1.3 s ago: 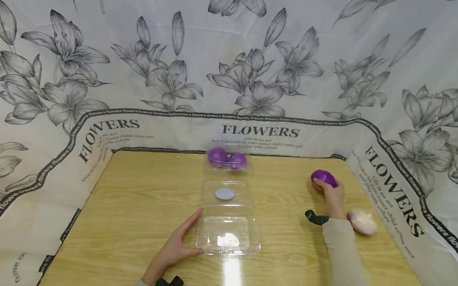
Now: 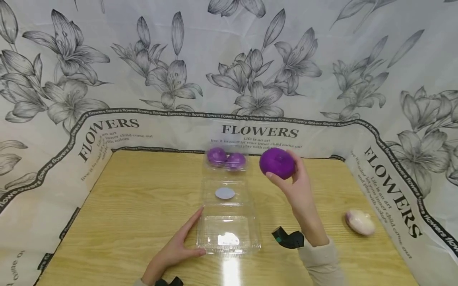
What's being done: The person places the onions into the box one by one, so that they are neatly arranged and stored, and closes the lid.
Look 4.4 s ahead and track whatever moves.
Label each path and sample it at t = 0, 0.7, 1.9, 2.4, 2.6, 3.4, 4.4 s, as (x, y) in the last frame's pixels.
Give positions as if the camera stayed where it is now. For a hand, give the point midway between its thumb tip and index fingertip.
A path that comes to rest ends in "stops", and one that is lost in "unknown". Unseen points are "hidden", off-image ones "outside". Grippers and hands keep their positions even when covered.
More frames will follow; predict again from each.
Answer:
purple onion: (277, 163) (220, 209) (216, 224) stops
right hand: (284, 161) (227, 209) (224, 221) (243, 214) (259, 209) (370, 194) (364, 214)

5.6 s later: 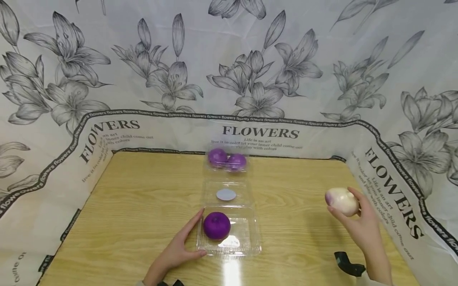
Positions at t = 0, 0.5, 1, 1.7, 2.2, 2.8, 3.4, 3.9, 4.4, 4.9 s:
white onion: (342, 202) (314, 197) (274, 211) (245, 231) (239, 235) stops
right hand: (345, 195) (316, 196) (276, 210) (248, 231) (244, 229) (249, 217) (266, 193) (259, 198) stops

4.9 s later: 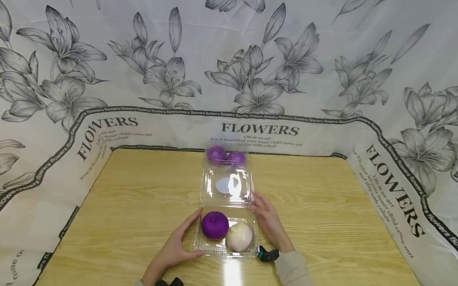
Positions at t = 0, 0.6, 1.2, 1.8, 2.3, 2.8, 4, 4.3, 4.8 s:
purple onion: (215, 225) (215, 225) (215, 225) (215, 225) (214, 225) (213, 224) (215, 218) (216, 209) (218, 191)
white onion: (240, 237) (240, 237) (240, 237) (240, 237) (239, 234) (238, 232) (239, 226) (240, 216) (239, 198)
clear plastic clamshell box with oval label: (227, 227) (227, 227) (228, 228) (227, 229) (226, 229) (226, 229) (227, 222) (228, 213) (228, 193)
left hand: (209, 230) (210, 230) (211, 230) (209, 231) (207, 240) (208, 248) (208, 240) (211, 230) (213, 208)
right hand: (259, 198) (265, 190) (269, 204) (265, 226) (261, 233) (261, 250) (259, 244) (260, 232) (259, 210)

